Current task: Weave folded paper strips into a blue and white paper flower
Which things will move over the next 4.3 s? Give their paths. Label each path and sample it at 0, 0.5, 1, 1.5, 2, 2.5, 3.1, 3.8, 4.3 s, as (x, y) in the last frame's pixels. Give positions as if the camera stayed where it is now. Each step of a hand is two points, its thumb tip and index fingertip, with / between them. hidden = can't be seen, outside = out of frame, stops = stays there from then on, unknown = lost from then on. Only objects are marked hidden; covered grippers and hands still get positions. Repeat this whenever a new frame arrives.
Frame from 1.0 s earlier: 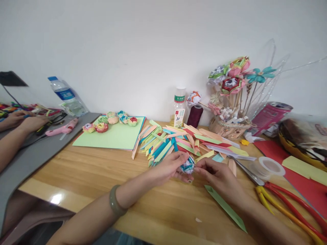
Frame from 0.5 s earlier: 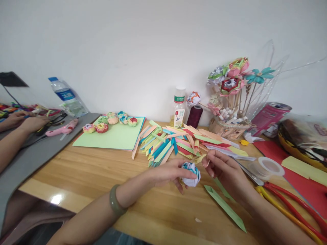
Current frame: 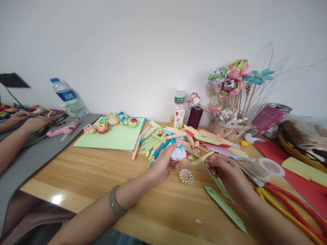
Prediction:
blue and white paper flower: (178, 152) (174, 150) (174, 151) (171, 148) (195, 164) (192, 160) (192, 163) (184, 154) (188, 157)
left hand: (177, 143)/(182, 151) (174, 143)/(175, 149) (172, 140)/(178, 148) (176, 143)/(175, 143) (204, 181)/(195, 147) (201, 175)/(190, 143) (204, 178)/(190, 146) (196, 163)/(186, 144) (192, 163)/(192, 153)
right hand: (208, 161)/(210, 167) (216, 165)/(222, 174) (216, 169)/(222, 179) (218, 179)/(226, 194) (195, 182)/(189, 162) (195, 185)/(190, 171) (196, 179)/(189, 169) (227, 147)/(224, 156) unknown

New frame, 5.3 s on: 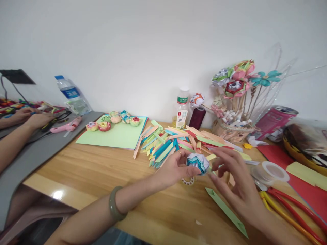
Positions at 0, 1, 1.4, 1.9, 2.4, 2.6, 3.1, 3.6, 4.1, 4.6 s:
blue and white paper flower: (198, 164) (201, 165) (199, 160) (203, 167) (195, 161) (195, 164) (194, 164) (192, 165) (193, 172) (193, 174)
left hand: (202, 172)/(196, 159) (197, 163)/(199, 154) (200, 169)/(196, 152) (202, 179)/(202, 163) (202, 181)/(192, 152) (203, 181)/(199, 152) (191, 157)/(200, 152) (187, 155)/(197, 156) (192, 162)/(202, 162) (195, 163)/(204, 164)
right hand: (209, 171)/(208, 150) (201, 171)/(198, 156) (214, 161)/(208, 153) (204, 175)/(202, 158) (208, 168)/(209, 161) (201, 174)/(205, 170) (204, 171)/(201, 165) (202, 169)/(199, 160) (200, 173)/(199, 167) (202, 173)/(196, 169)

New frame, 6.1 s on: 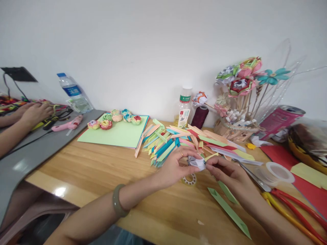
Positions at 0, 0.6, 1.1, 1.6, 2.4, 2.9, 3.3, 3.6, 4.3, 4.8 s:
left hand: (201, 170)/(202, 160) (201, 170)/(203, 161) (203, 173)/(206, 165) (202, 173)/(204, 164) (202, 172)/(204, 163) (202, 170)/(202, 165) (200, 169)/(201, 162) (201, 171)/(203, 163) (202, 171)/(205, 166) (204, 177)/(206, 172)
right hand: (206, 165)/(205, 170) (206, 167)/(202, 170) (205, 168)/(204, 173) (204, 167)/(205, 175) (204, 168)/(202, 172) (202, 169)/(200, 172) (202, 171)/(200, 172) (201, 173)/(201, 175) (203, 170)/(201, 172) (199, 177)/(206, 180)

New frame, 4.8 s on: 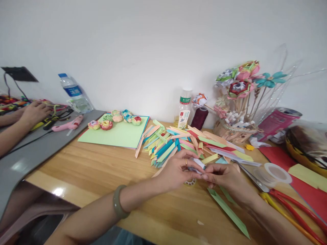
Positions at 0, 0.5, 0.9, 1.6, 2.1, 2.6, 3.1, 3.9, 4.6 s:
left hand: (203, 177)/(205, 173) (203, 173)/(204, 168) (204, 176)/(206, 172) (202, 172)/(205, 167) (202, 176)/(205, 172) (204, 177)/(206, 171) (203, 175)/(206, 170) (201, 173)/(206, 166) (200, 169)/(203, 164)
right hand: (199, 177)/(205, 181) (203, 174)/(202, 176) (200, 175)/(204, 179) (205, 172)/(201, 175) (202, 175)/(202, 181) (199, 177)/(204, 181) (201, 174)/(202, 178) (203, 172)/(204, 175) (204, 167)/(199, 170)

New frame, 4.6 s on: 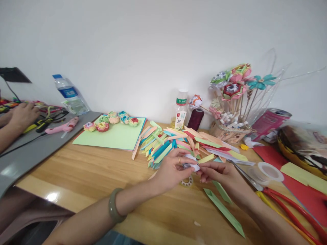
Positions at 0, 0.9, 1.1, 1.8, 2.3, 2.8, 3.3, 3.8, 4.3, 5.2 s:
left hand: (195, 169)/(199, 164) (196, 172)/(200, 168) (196, 172)/(200, 168) (197, 171)/(200, 168) (198, 174)/(202, 171) (198, 175)/(202, 171) (197, 173)/(202, 170) (198, 173)/(202, 170) (198, 175)/(203, 172) (196, 170)/(200, 165)
right hand: (200, 168)/(195, 171) (199, 171)/(196, 172) (200, 171)/(195, 171) (199, 170)/(195, 172) (197, 174)/(201, 179) (197, 175)/(200, 179) (197, 173)/(196, 176) (196, 173)/(199, 178) (196, 175)/(200, 179) (202, 167)/(197, 173)

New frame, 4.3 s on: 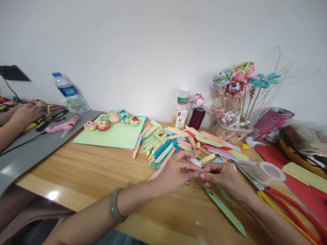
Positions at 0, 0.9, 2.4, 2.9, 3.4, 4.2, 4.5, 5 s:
left hand: (199, 175)/(205, 171) (198, 169)/(202, 165) (194, 173)/(202, 171) (197, 170)/(199, 159) (198, 172)/(198, 158) (199, 176)/(202, 164) stops
right hand: (198, 175)/(201, 179) (204, 166)/(199, 172) (203, 172)/(199, 173) (205, 163)/(202, 164) (200, 167)/(198, 169) (200, 173)/(203, 178) (201, 171)/(202, 178) (199, 175)/(203, 180)

